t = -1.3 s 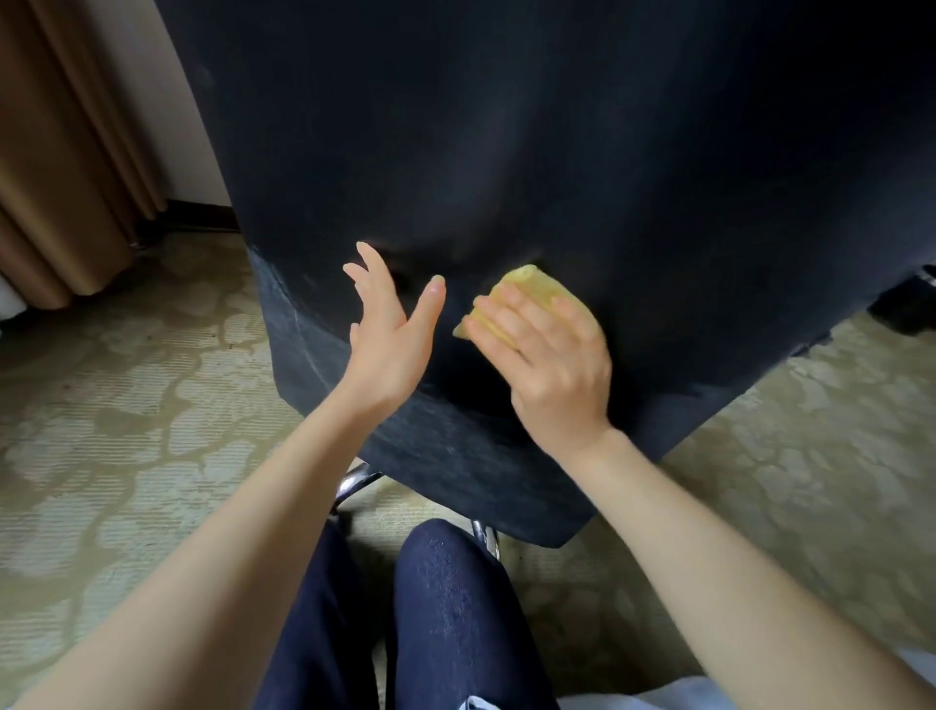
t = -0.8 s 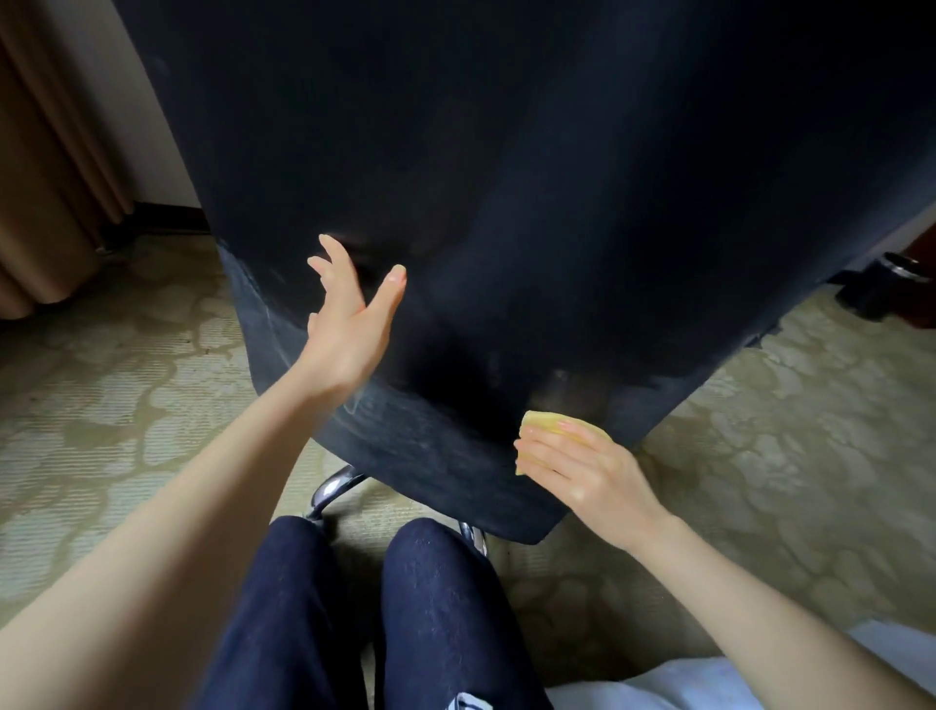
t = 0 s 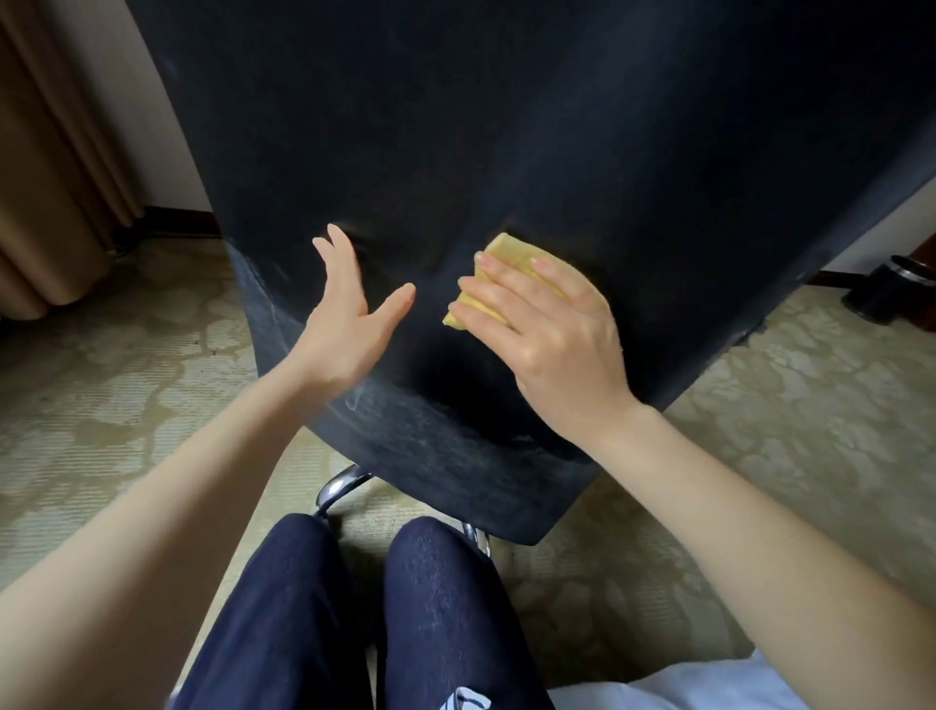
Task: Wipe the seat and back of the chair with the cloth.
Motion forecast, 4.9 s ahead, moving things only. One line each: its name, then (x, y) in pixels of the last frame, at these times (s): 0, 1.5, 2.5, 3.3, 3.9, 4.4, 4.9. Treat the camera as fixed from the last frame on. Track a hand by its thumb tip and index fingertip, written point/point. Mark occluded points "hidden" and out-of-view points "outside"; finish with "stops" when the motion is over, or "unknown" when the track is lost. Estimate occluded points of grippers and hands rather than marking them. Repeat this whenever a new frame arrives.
yellow cloth: (515, 278) (595, 439) (525, 212) (481, 396) (523, 246) (350, 310) (417, 375)
left hand: (406, 281)/(326, 221) (565, 327)/(455, 220) (449, 308)/(389, 210) (369, 308)/(326, 222) (369, 340)/(362, 260) (255, 379)/(247, 278) (299, 369)/(303, 263)
right hand: (494, 292)/(466, 298) (589, 449)/(562, 431) (522, 230)/(485, 229) (470, 424)/(459, 413) (516, 266)/(485, 271) (325, 336)/(323, 318) (415, 404)/(393, 389)

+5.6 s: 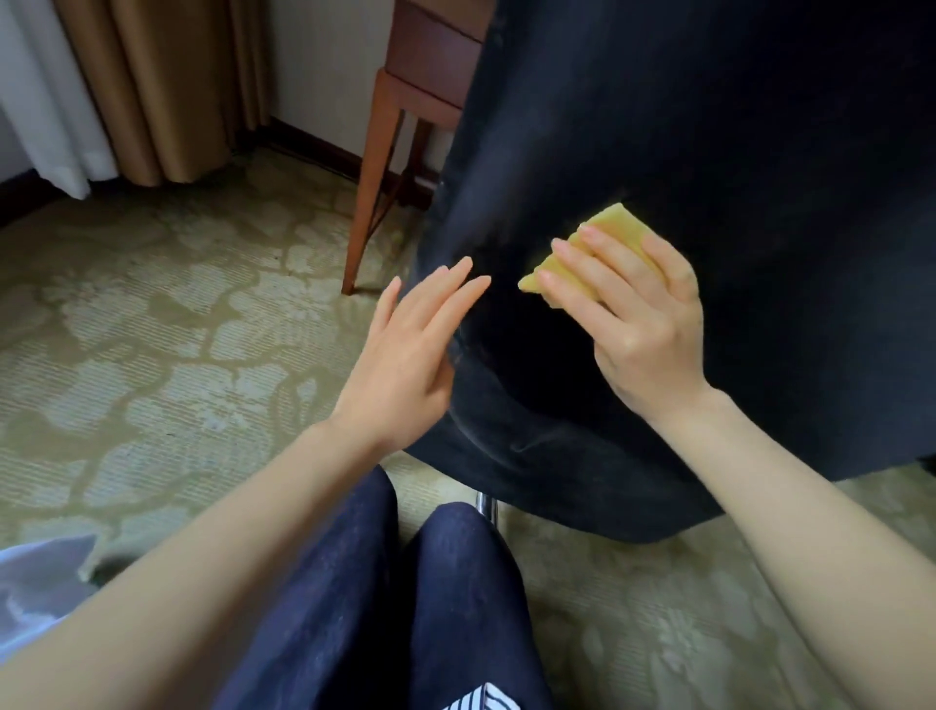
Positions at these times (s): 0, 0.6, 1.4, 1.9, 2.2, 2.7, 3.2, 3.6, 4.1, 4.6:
yellow cloth: (597, 255) (467, 332) (542, 251) (408, 248) (410, 289) (534, 345) (506, 128) (428, 168) (400, 295) (471, 380)
left hand: (426, 357)/(474, 271) (371, 339)/(389, 245) (387, 372)/(388, 265) (352, 394)/(351, 299) (368, 360)/(376, 267) (419, 355)/(432, 259) (401, 285)/(405, 198) (380, 306)/(403, 209) (343, 337)/(357, 285) (399, 360)/(409, 269)
right hand: (569, 275)/(550, 263) (451, 351)/(441, 332) (523, 272)/(509, 275) (407, 286)/(407, 289) (409, 328)/(402, 305) (519, 364)/(512, 366) (495, 141)/(466, 147) (413, 197)/(392, 174) (379, 317)/(375, 311) (459, 405)/(463, 398)

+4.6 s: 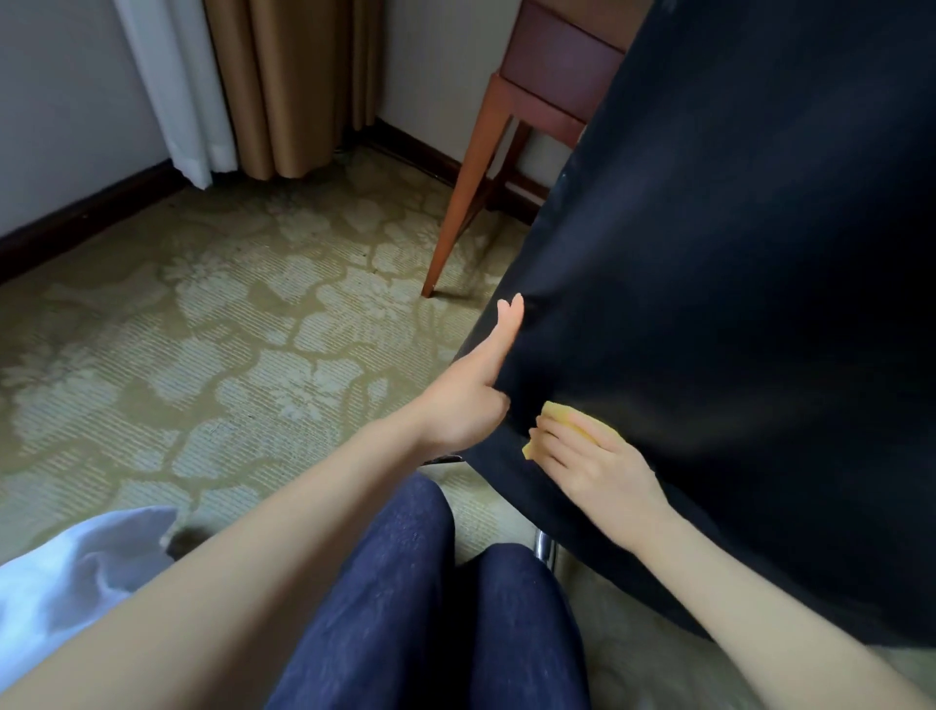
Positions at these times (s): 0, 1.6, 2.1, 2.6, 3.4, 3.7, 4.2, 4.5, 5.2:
yellow cloth: (565, 427) (682, 453) (613, 390) (635, 503) (614, 367) (554, 427) (658, 557) (706, 507) (626, 536)
left hand: (492, 401)/(516, 300) (531, 415)/(541, 303) (522, 407)/(551, 302) (530, 379)/(547, 275) (553, 405)/(585, 299) (532, 396)/(578, 287) (558, 387)/(564, 281) (598, 441)/(606, 328) (595, 438)/(606, 325)
right hand: (549, 456)/(551, 445) (680, 475)/(654, 465) (605, 420)/(588, 400) (617, 523)/(599, 509) (603, 403)/(589, 380) (555, 468)/(540, 442) (660, 586)/(644, 569) (729, 536)/(680, 502) (617, 570)/(605, 534)

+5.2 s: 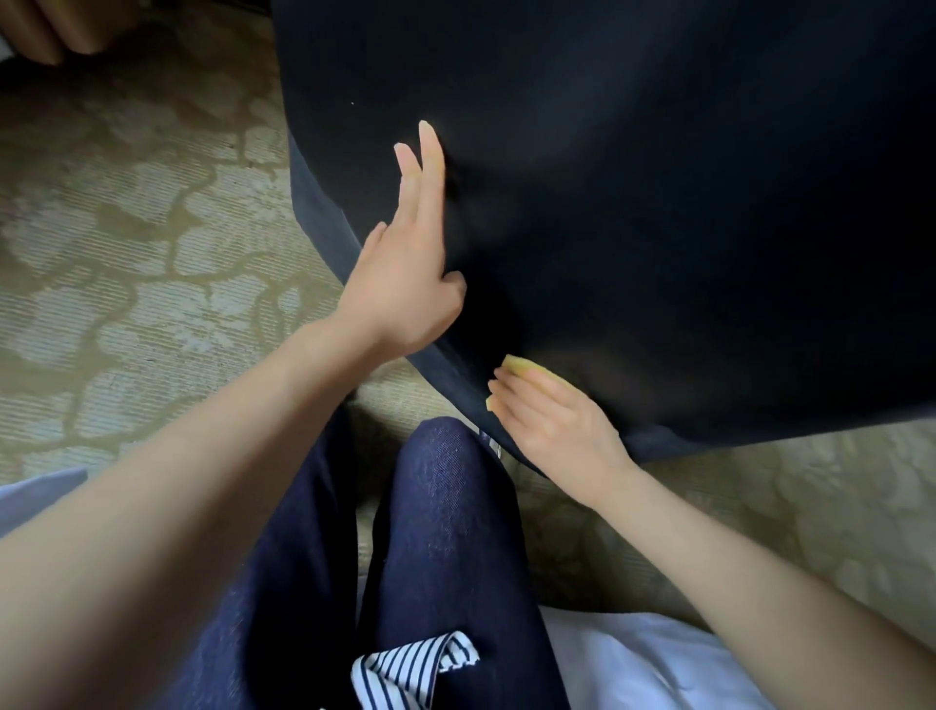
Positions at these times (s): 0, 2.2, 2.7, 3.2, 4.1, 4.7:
yellow cloth: (525, 379) hidden (296, 177) (357, 241) (272, 75) (291, 212)
left hand: (447, 276)/(421, 120) (262, 210)/(259, 106) (227, 250)/(221, 174) (272, 132)/(246, 38) (255, 194)/(236, 141) (225, 242)/(214, 194)
right hand: (520, 414)/(503, 382) (350, 207)/(362, 191) (286, 208)/(293, 211) (379, 289)/(366, 282) (263, 83)/(280, 102) (299, 256)/(293, 249)

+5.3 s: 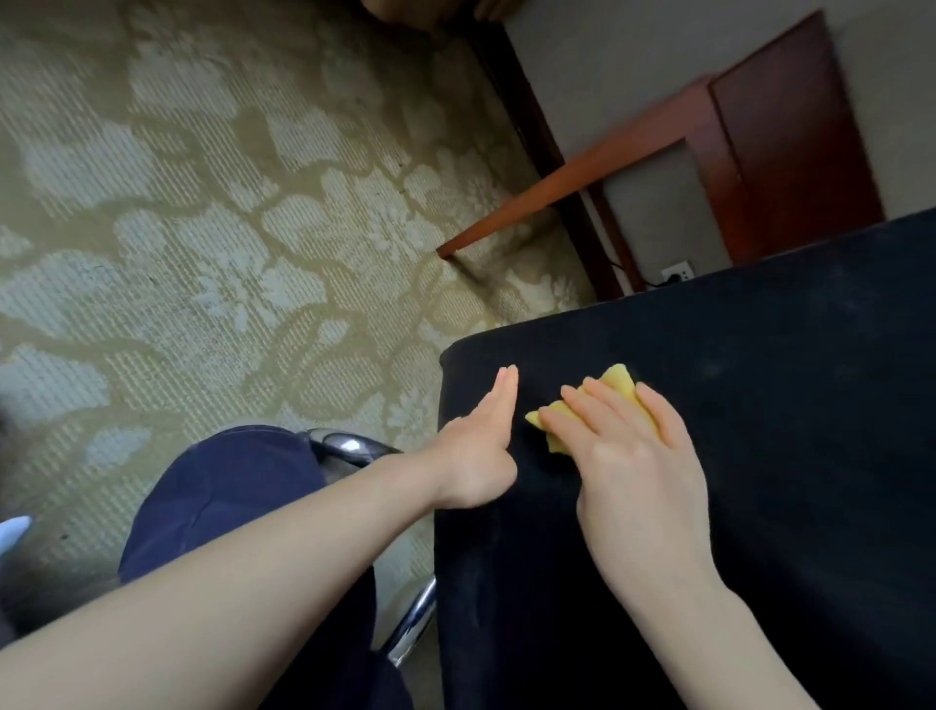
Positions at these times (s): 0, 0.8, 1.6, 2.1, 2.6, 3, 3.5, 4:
yellow cloth: (594, 404) (458, 417) (584, 472) (487, 395) (491, 600) (603, 597) (463, 598) outside
left hand: (490, 460)/(517, 359) (414, 417)/(432, 340) (448, 415)/(493, 334) (427, 391)/(453, 349) (445, 529)/(545, 465) (433, 515)/(546, 464) (452, 531)/(547, 462) (436, 605)/(543, 517)
right hand: (587, 434)/(556, 422) (420, 459)/(413, 421) (570, 497)/(524, 445) (444, 437)/(444, 408) (458, 635)/(448, 594) (583, 631)/(572, 609) (442, 637)/(436, 592) outside

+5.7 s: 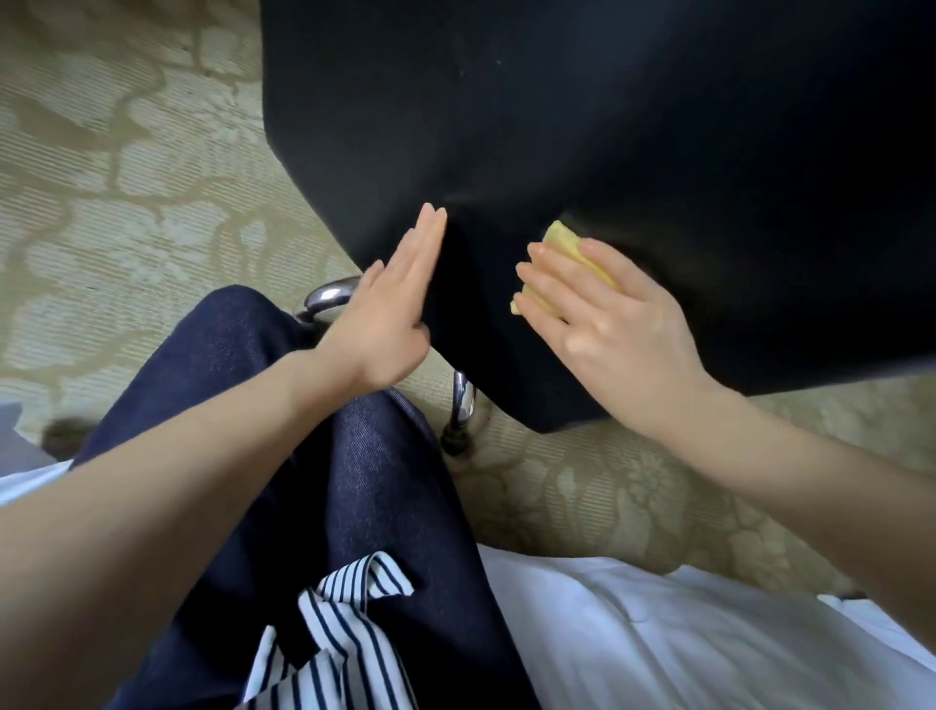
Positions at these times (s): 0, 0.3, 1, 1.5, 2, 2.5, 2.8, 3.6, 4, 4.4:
yellow cloth: (566, 263) (506, 334) (615, 307) outside (435, 192) (670, 233) outside outside hidden hidden
left hand: (402, 325)/(435, 205) (438, 314)/(437, 193) (420, 301)/(439, 182) (355, 218)/(362, 83) (379, 154)/outside (482, 136)/outside (454, 96)/outside unknown
right hand: (558, 313)/(535, 297) (487, 365)/(463, 333) (618, 349)/(587, 337) (495, 4)/outside (417, 237)/(395, 210) (658, 272)/(618, 277) outside (630, 61)/(611, 55) unknown

